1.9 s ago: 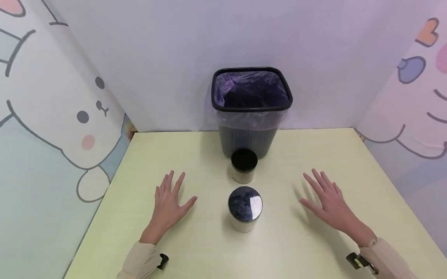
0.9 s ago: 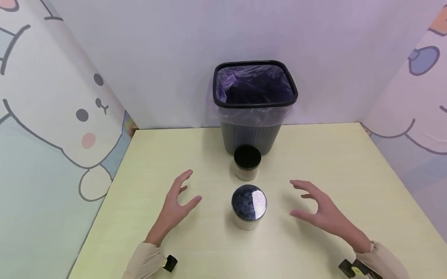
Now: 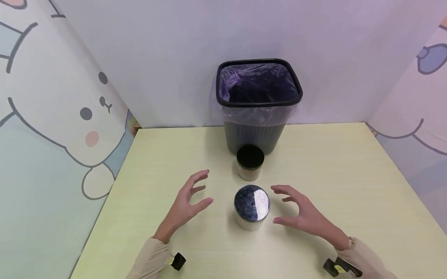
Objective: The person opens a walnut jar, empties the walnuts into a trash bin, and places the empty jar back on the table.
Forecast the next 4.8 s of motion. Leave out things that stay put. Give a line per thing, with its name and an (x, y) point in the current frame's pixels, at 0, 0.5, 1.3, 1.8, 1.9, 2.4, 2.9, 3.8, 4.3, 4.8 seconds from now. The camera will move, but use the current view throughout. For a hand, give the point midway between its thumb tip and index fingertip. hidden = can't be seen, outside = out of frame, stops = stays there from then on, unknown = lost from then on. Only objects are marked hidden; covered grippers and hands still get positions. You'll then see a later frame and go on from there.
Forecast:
clear plastic walnut jar: (250, 220) (250, 220) (250, 220) (254, 219) (256, 218) (264, 214) (262, 214) (260, 214) (259, 209) (259, 209)
black round jar lid: (252, 203) (252, 203) (252, 204) (250, 203) (249, 204) (247, 207) (241, 212) (234, 212) (234, 205) (234, 206)
left hand: (208, 187) (215, 187) (224, 191) (230, 195) (232, 197) (243, 210) (247, 218) (240, 217) (240, 205) (239, 211)
right hand: (275, 206) (265, 209) (252, 215) (255, 215) (257, 216) (261, 216) (262, 218) (260, 220) (261, 214) (261, 214)

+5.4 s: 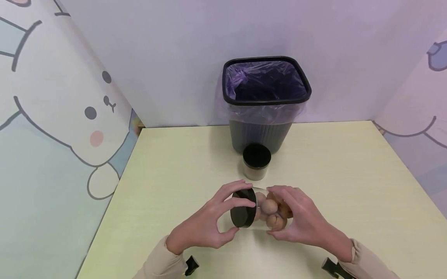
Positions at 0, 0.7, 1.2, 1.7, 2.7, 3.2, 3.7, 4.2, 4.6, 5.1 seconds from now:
left hand: (245, 221) (248, 209) (249, 218) (247, 218) (246, 213) (245, 220) (247, 214) (246, 212) (246, 219) (246, 224)

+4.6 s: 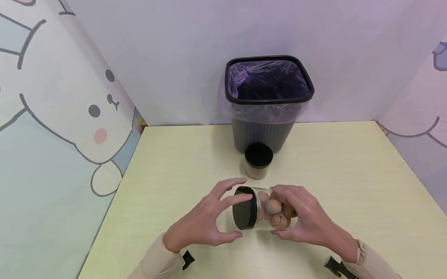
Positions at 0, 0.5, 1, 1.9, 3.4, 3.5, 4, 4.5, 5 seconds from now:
clear plastic walnut jar: (271, 209) (271, 210) (272, 211) (271, 207) (281, 198) (281, 198) (283, 196) (285, 192) (288, 185)
black round jar lid: (244, 208) (246, 209) (244, 209) (234, 203) (227, 201) (227, 201) (227, 204) stops
left hand: (246, 218) (247, 223) (249, 217) (237, 208) (233, 205) (233, 205) (235, 207) stops
right hand: (272, 214) (274, 214) (274, 215) (278, 213) (286, 206) (287, 206) (289, 203) (290, 200) (295, 193)

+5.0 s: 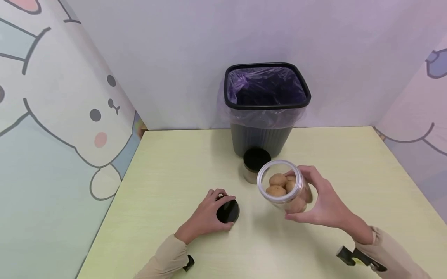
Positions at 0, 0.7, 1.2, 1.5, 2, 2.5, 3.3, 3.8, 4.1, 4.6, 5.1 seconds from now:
clear plastic walnut jar: (286, 188) (291, 178) (298, 171) (305, 162) (311, 151) (317, 142) (321, 122) (321, 107) (321, 101) (320, 89) (320, 84)
left hand: (234, 214) (236, 215) (232, 190) (227, 173) (219, 151) (217, 138) (220, 111) (233, 106) (238, 107) stops
right hand: (292, 196) (298, 188) (305, 181) (312, 173) (321, 161) (326, 151) (333, 129) (334, 113) (334, 107) (333, 95) (334, 87)

